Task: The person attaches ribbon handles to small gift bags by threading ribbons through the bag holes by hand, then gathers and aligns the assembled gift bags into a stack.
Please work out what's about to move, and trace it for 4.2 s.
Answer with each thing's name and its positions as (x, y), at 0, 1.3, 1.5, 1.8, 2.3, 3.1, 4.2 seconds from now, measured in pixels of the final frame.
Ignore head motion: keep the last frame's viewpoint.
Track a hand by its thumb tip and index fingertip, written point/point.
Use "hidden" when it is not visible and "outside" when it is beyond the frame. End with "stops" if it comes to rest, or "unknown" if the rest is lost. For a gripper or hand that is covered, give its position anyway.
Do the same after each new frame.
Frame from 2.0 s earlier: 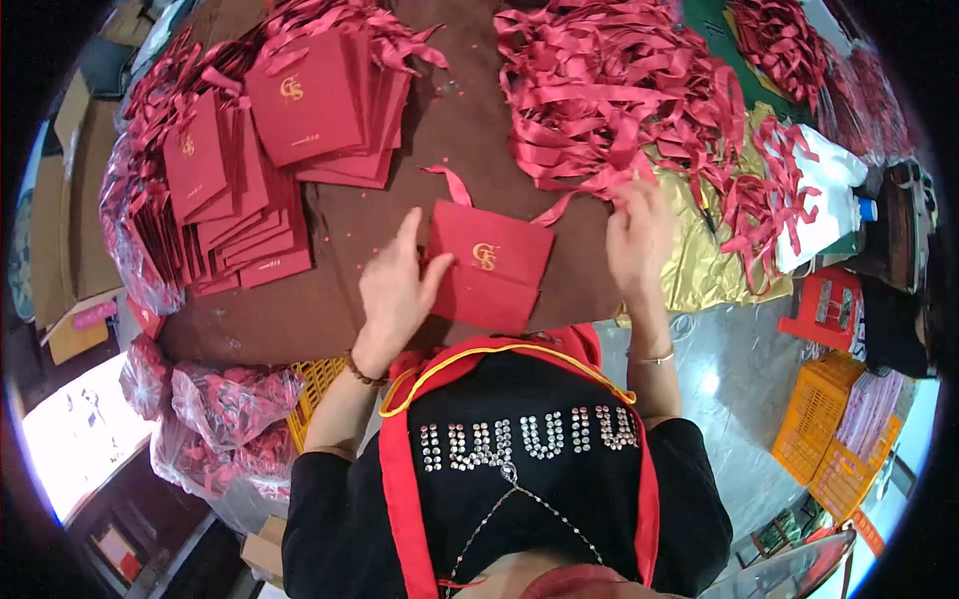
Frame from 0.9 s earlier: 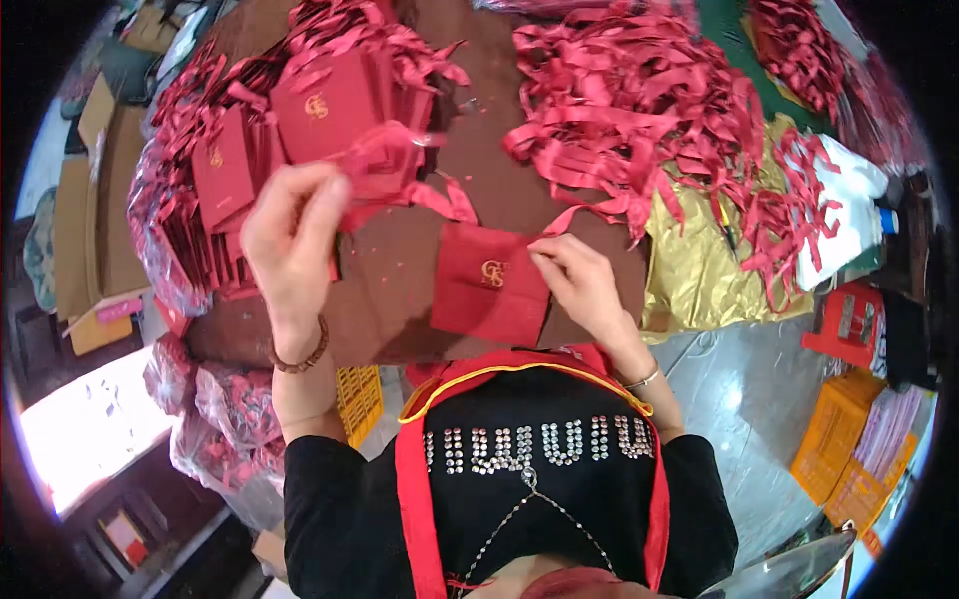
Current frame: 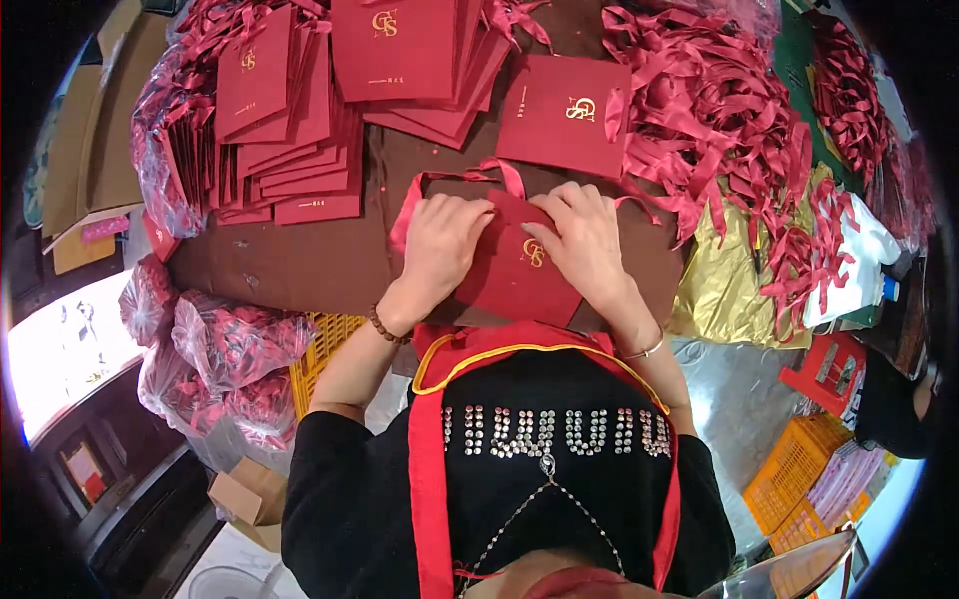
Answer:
red gift bag with gold logo: (521, 262) (539, 275) (538, 277) (519, 286) (510, 292) (514, 292) (529, 271)
red satin ribbon: (427, 180) (447, 176) (449, 178) (473, 269) (462, 290) (468, 294) (494, 237)
left hand: (483, 220)/(486, 207) (516, 240)/(521, 229) (520, 230)/(524, 216) (509, 208)/(507, 208) (494, 244)/(502, 252) (509, 262)/(501, 264) (474, 168)/(459, 164)
right hand: (530, 227)/(537, 202) (544, 237)/(538, 213) (539, 242)/(535, 218) (531, 249)/(535, 230) (520, 277)/(519, 265) (528, 272)/(527, 259) (587, 243)/(591, 225)

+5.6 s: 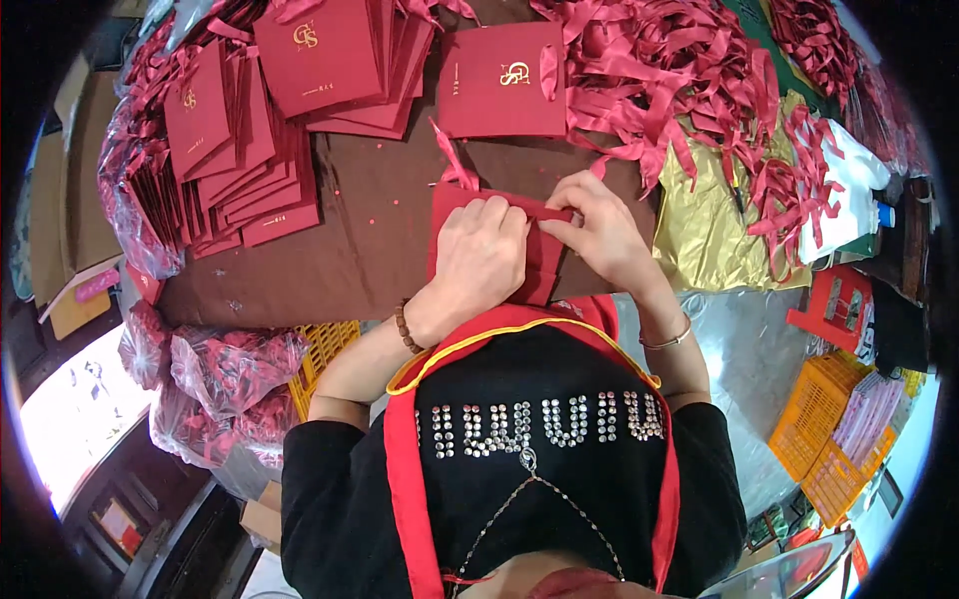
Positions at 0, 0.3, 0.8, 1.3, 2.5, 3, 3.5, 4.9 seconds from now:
red gift bag with gold logo: (502, 244) (489, 241) (477, 259) (474, 273) (472, 258) (474, 250) (462, 245) (425, 216)
red satin ribbon: hidden hidden (490, 263) (470, 269) (475, 234) (473, 217) (468, 210) (423, 167)
left hand: (522, 229)/(514, 228) (521, 236)/(517, 233) (515, 211)/(504, 209) (501, 223)/(502, 223) (483, 66)/(484, 71) (404, 176)/(402, 179) (370, 139)/(374, 138) (404, 237)/(372, 200)
right hand: (550, 227)/(553, 209) (548, 230)/(549, 214) (536, 243)/(537, 222) (513, 251)/(526, 232) (519, 237)/(520, 222) (521, 238)/(522, 211) (515, 236)/(514, 207) (530, 169)/(515, 150)

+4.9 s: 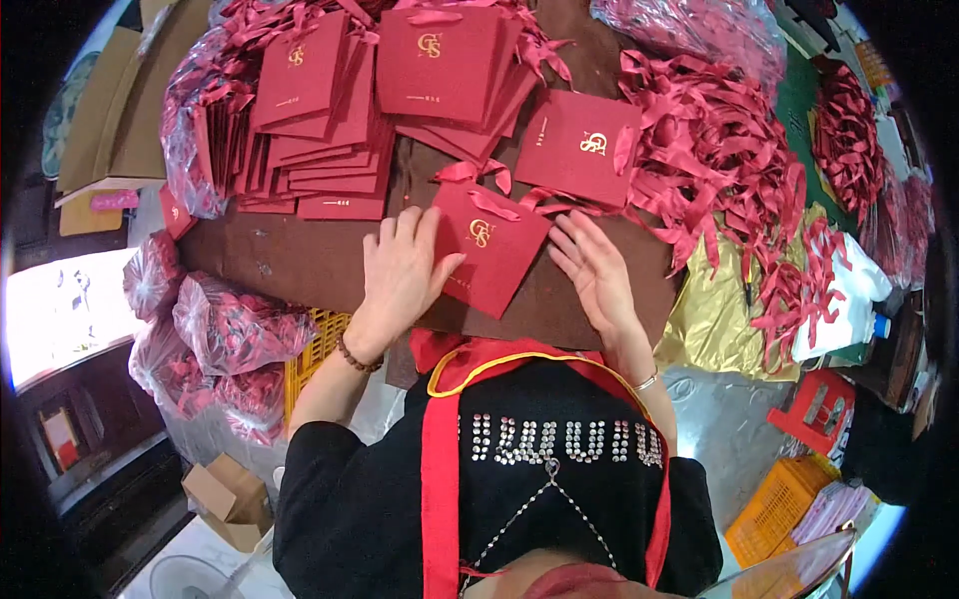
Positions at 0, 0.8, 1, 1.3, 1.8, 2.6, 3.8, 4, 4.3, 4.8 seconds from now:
red gift bag with gold logo: (482, 247) (456, 249) (439, 236) hidden hidden hidden hidden hidden hidden hidden
red satin ribbon: (493, 204) (470, 208) (446, 196) hidden hidden hidden hidden hidden hidden hidden
red gift bag with gold logo: (580, 147) (608, 231) (622, 248) (575, 263) (567, 253) (454, 235) (446, 63) (454, 69) (476, 78) (510, 97)
stack of red gift bags: (453, 78) (453, 78) (453, 78) (453, 78) (453, 78) (453, 78) (453, 78) (457, 87) (475, 91) (506, 109)
left hand: (457, 261)/(439, 218) (404, 244)/(389, 195) (382, 238)/(375, 182) (500, 226)/(504, 183) (512, 225)/(505, 192) (437, 230)/(428, 206) (416, 52)/(405, 25) (425, 63)/(419, 36) (445, 70)/(432, 45) (474, 103)/(423, 89)
right hand: (583, 231)/(571, 211) (649, 258)/(643, 247) (664, 272)/(662, 248) (621, 271)/(615, 240) (624, 245)/(620, 219) (504, 208)/(520, 171) (522, 102)/(542, 111) (499, 80)/(528, 89) (495, 83)/(528, 76) (545, 114)/(550, 90)

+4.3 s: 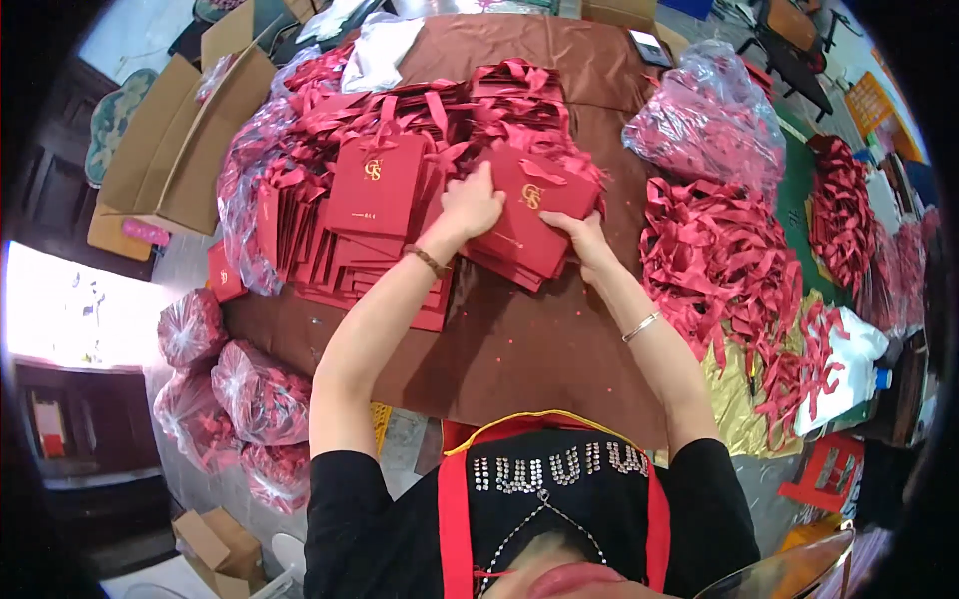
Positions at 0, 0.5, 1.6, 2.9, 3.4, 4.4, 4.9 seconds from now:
red gift bag with gold logo: (530, 207) (566, 228) (603, 294) hidden hidden hidden hidden
stack of red gift bags: (529, 219) (555, 238) (582, 281) (540, 270) (580, 274) (552, 298) (540, 308)
left hand: (501, 193)/(489, 165) (526, 228)/(478, 206) (559, 181)/(570, 169) (515, 318)/(495, 266) (548, 336)/(518, 265) (524, 351)/(484, 254) (527, 346)/(476, 262)
right hand: (545, 211)/(569, 201) (585, 242)/(588, 216) (617, 309)/(623, 279) (617, 378)/(597, 311) (649, 294)/(635, 271) (654, 230)/(638, 202) (604, 260)/(588, 228)

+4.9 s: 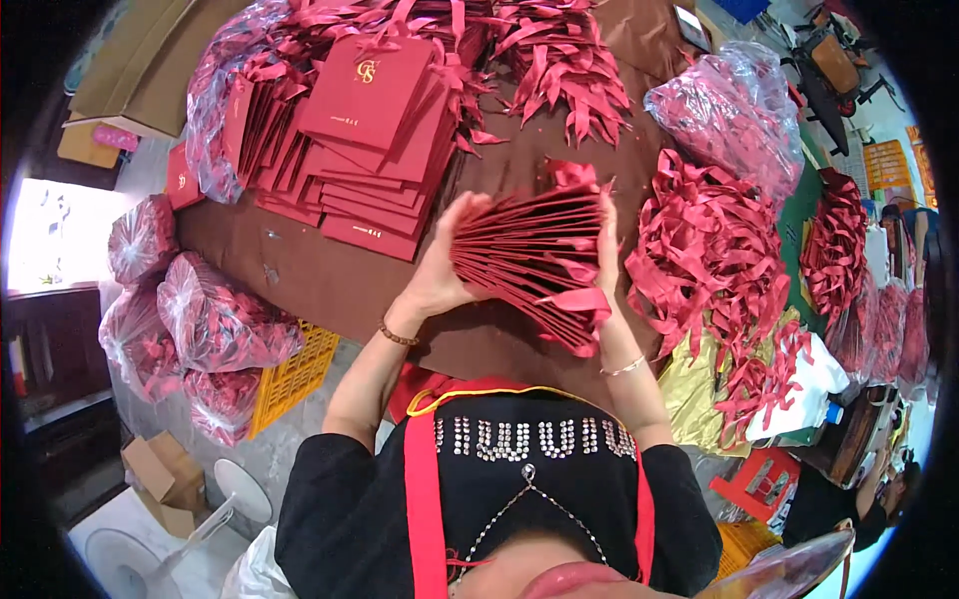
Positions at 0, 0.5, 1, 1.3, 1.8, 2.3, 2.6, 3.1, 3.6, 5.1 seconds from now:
stack of red gift bags: (535, 255) (551, 270) (549, 271) (540, 269) (533, 285) (530, 270) (538, 273) (557, 280) (570, 287) (559, 293)
left hand: (505, 292)/(467, 190) (509, 286)/(502, 227) (506, 289)/(500, 234) (505, 291)/(497, 229) (501, 309)/(488, 208) (458, 303)/(459, 188) (448, 260)/(485, 184) (500, 286)/(503, 193) (532, 305)/(535, 241) (514, 345)/(481, 202)
right hand: (611, 218)/(596, 180) (620, 253)/(623, 193) (619, 300)/(631, 279) (628, 308)/(643, 266) (560, 379)/(559, 248) (567, 337)/(577, 242) (563, 339)/(573, 244) (585, 331)/(584, 253) (597, 352)/(644, 221) (572, 321)/(614, 264)

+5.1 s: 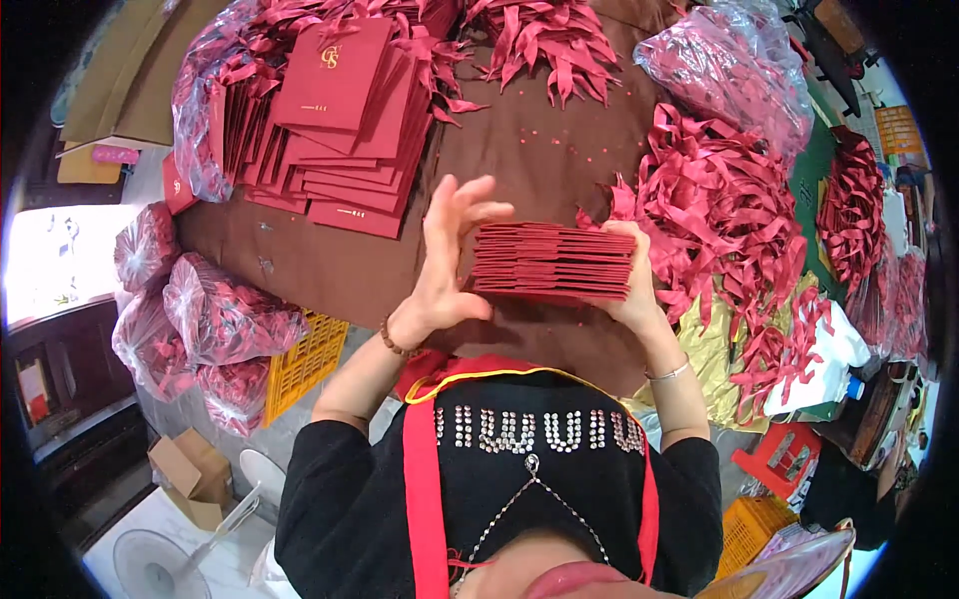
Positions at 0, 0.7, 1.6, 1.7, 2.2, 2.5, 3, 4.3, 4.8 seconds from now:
stack of red gift bags: (551, 262) (541, 251) (579, 253) (577, 256) (562, 200) (549, 215) (546, 204) (541, 193) (547, 213)
left hand: (491, 320)/(448, 172) (425, 213)/(495, 215) (538, 262)/(570, 220) (535, 256)/(562, 208) (561, 188)/(559, 133) (540, 208)/(524, 145) (530, 200)/(511, 132) (529, 186)/(509, 128) (511, 230)/(503, 155)
right hand: (569, 291)/(608, 227) (561, 273)/(599, 218) (699, 245)/(729, 189) (686, 270)/(721, 240) (617, 244)/(586, 211) (639, 212)/(613, 196) (637, 215)/(627, 229) (627, 213)/(632, 191) (594, 220)/(572, 204)

